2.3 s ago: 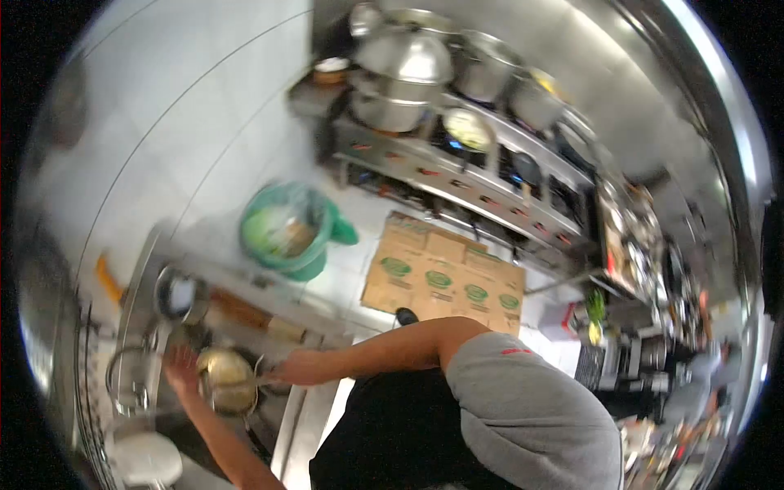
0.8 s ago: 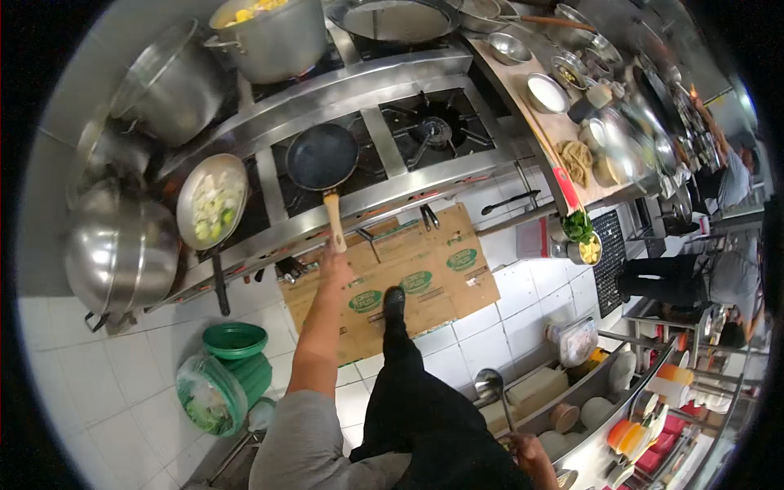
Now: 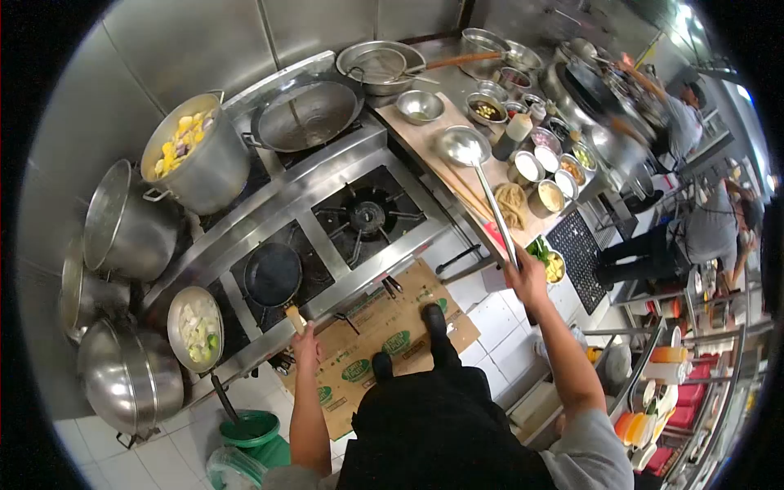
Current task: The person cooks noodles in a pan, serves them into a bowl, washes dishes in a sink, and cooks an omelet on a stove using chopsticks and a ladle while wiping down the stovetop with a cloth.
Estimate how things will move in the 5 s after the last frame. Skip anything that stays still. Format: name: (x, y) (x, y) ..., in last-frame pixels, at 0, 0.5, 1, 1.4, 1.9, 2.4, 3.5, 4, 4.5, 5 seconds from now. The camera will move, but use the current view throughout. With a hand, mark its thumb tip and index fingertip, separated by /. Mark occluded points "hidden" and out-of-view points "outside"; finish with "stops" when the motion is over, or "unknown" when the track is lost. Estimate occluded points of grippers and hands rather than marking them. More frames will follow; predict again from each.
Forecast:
long steel ladle with wooden grip: (488, 194) (461, 132) (473, 135) (475, 135) (477, 135) (471, 134) (469, 133) (458, 140) (462, 158) (462, 158)
small black frying pan with wooden handle: (273, 274) (307, 245) (293, 163) (284, 122) (290, 102) (292, 82) (335, 200) (368, 208) stops
red long-nosed gas lighter: (494, 233) (494, 233) (494, 233) (494, 233) (494, 233) (494, 233) (494, 233) (494, 233) (494, 233) (505, 255)
left hand: (310, 323)/(312, 333) (334, 300)/(340, 316) (321, 212)/(325, 235) (303, 153)/(300, 175) (304, 135)/(291, 140) (282, 120)/(276, 124) (374, 261)/(374, 273) (399, 254)/(400, 267) (382, 254)/(395, 267) (375, 281)/(381, 279)
right hand: (509, 264)/(513, 248) (483, 165)/(485, 155) (502, 173)/(501, 161) (505, 173)/(504, 162) (505, 174)/(505, 161) (500, 172)/(498, 161) (498, 172)/(494, 164) (478, 168)/(480, 155) (501, 229)/(497, 215) (503, 268)/(504, 254)

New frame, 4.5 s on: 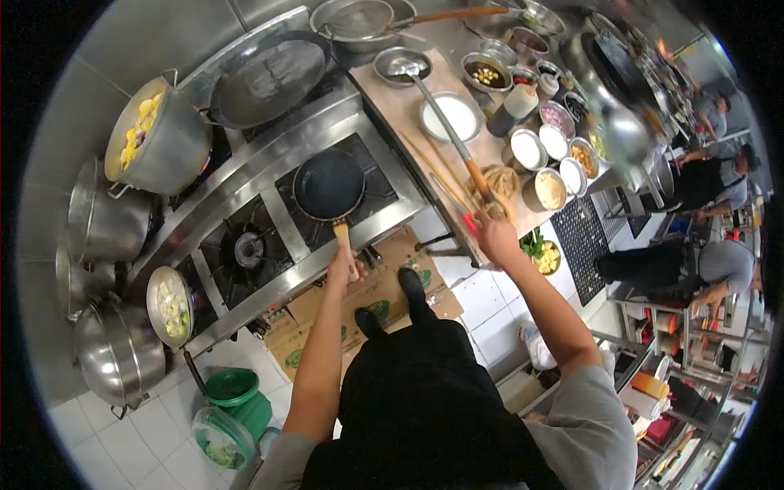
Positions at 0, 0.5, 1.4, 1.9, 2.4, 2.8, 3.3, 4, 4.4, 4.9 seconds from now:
long steel ladle with wooden grip: (443, 120) (443, 120) (443, 120) (443, 120) (443, 120) (443, 120) (443, 120) (429, 114) (334, 98) (320, 94)
red long-nosed gas lighter: (469, 222) (475, 263) (350, 230) (347, 229) (408, 271) (432, 318) (478, 227) (476, 234) stops
left hand: (338, 241)/(355, 254) (343, 259)/(350, 257) (344, 250)/(348, 245) (336, 250)/(343, 248) (343, 252)/(346, 248) (348, 252)/(351, 245) (376, 307)/(379, 309) (328, 402)/(331, 403) (338, 382)/(339, 377) (355, 382)/(355, 380)
right hand: (479, 225)/(477, 208) (469, 278)/(475, 260) (352, 235)/(347, 240) (357, 234)/(347, 242) (423, 281)/(415, 283) (445, 330)/(442, 319) (486, 251)/(493, 231) (455, 182)/(459, 169) (356, 133)/(358, 140) (346, 125)/(347, 133)

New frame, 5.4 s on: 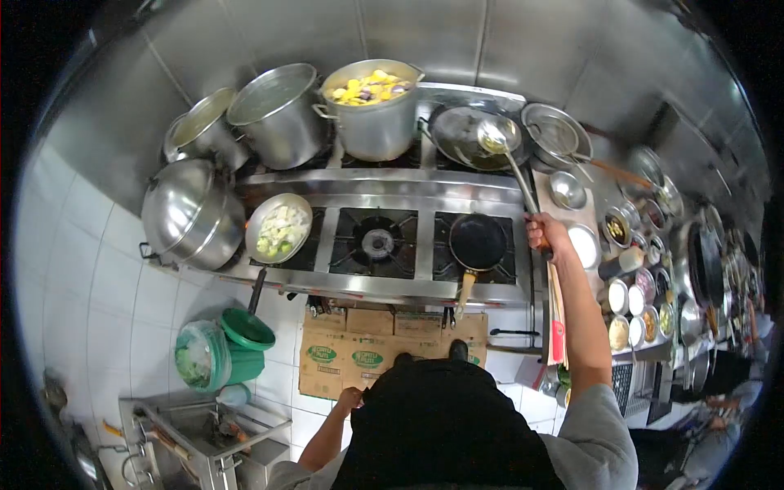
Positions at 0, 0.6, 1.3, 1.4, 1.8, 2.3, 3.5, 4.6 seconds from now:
long steel ladle with wooden grip: (523, 184) (518, 264) (526, 284) (544, 283) (582, 249) stops
steel mixing bowl: hidden hidden hidden hidden hidden hidden (504, 466) (489, 228)
left hand: (365, 396)/(361, 396) (348, 375)/(346, 380) (356, 376)/(355, 381) (362, 378)/(361, 383) (381, 384)/(381, 388) (384, 367)/(382, 370) (380, 412)/(374, 410) (309, 400)/(307, 408)
right hand: (534, 214)/(530, 219) (534, 312)/(527, 313) (529, 347)/(538, 332) (546, 346)/(557, 330) (585, 298)/(594, 284) (559, 361)/(562, 358) (499, 484)/(500, 479) (500, 248)/(506, 239)

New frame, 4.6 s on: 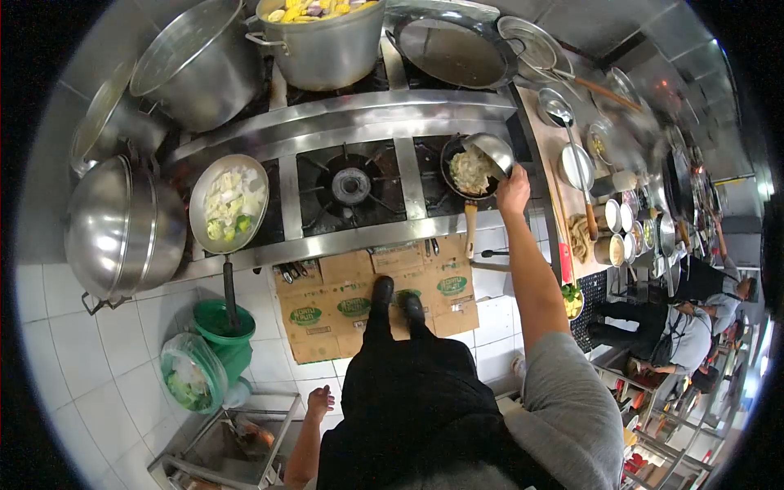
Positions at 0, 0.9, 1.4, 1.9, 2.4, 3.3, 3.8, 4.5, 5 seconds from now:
steel mixing bowl: (491, 154) (508, 153) (512, 149) (506, 154) (284, 454) outside outside outside outside
left hand: (326, 384)/(328, 392) (362, 427)/(366, 433) (350, 445)/(356, 450) (353, 442)/(359, 444) (304, 466)/(303, 458) outside outside outside outside
right hand: (507, 176)/(513, 166) (524, 174)/(527, 155) (520, 172)/(526, 155) (516, 171)/(518, 165) (307, 430)/(302, 426) outside outside outside outside

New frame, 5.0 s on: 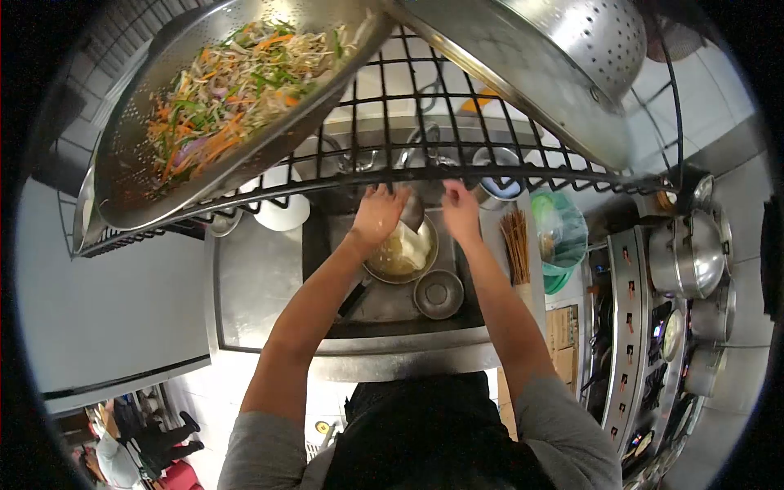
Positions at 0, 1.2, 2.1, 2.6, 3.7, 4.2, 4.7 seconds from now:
steel mixing bowl: (408, 211) (366, 205) (237, 286) (221, 211) stops
small steel bowl: (439, 294) (439, 294) (436, 296) (410, 231) (339, 264) (196, 224) (229, 214)
chrome tap lever: (451, 167) (451, 167) (451, 167) (451, 167) (451, 167) (455, 174) (497, 191)
left hand: (394, 203)/(397, 189) (367, 217)/(361, 192) (214, 302)/(211, 285) (220, 236)/(234, 239) (332, 281)/(318, 248) (180, 238)/(189, 238) (230, 259)/(216, 256)
right hand: (441, 199)/(446, 190) (386, 198)/(375, 180) (444, 280)/(446, 279) (432, 242)/(436, 233) (350, 250)/(340, 235) (462, 177)/(459, 177) (449, 211)/(450, 199)

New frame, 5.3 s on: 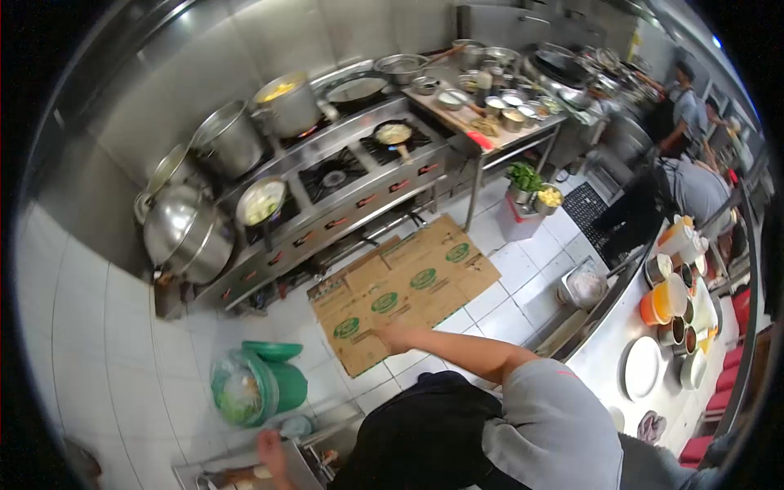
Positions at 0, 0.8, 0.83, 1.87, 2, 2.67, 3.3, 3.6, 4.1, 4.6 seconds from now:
long wooden chopstick: hidden (461, 117) (461, 117) (463, 115) (459, 115) (372, 141) (362, 140) (364, 141) (355, 143) (363, 138)
long wooden chopstick: hidden (466, 116) (466, 116) (466, 114) (463, 114) (426, 125) (425, 125) (425, 131) (428, 130) (432, 122)
left hand: (277, 439)/(269, 434) (368, 280)/(370, 283) (371, 270)/(373, 273) (475, 119)/(481, 125) (471, 122)/(476, 126) (367, 143)/(366, 140) (355, 139)/(355, 138) (356, 140)/(357, 139) (350, 140)/(350, 142) (354, 137)/(355, 137)
right hand: (385, 346)/(376, 334) (500, 165)/(504, 165) (500, 158)/(504, 158) (502, 142)/(497, 144) (490, 136)/(485, 138) (440, 127)/(437, 125) (432, 130)/(430, 128) (429, 137)/(429, 137) (432, 132)/(434, 134) (435, 125)/(436, 127)

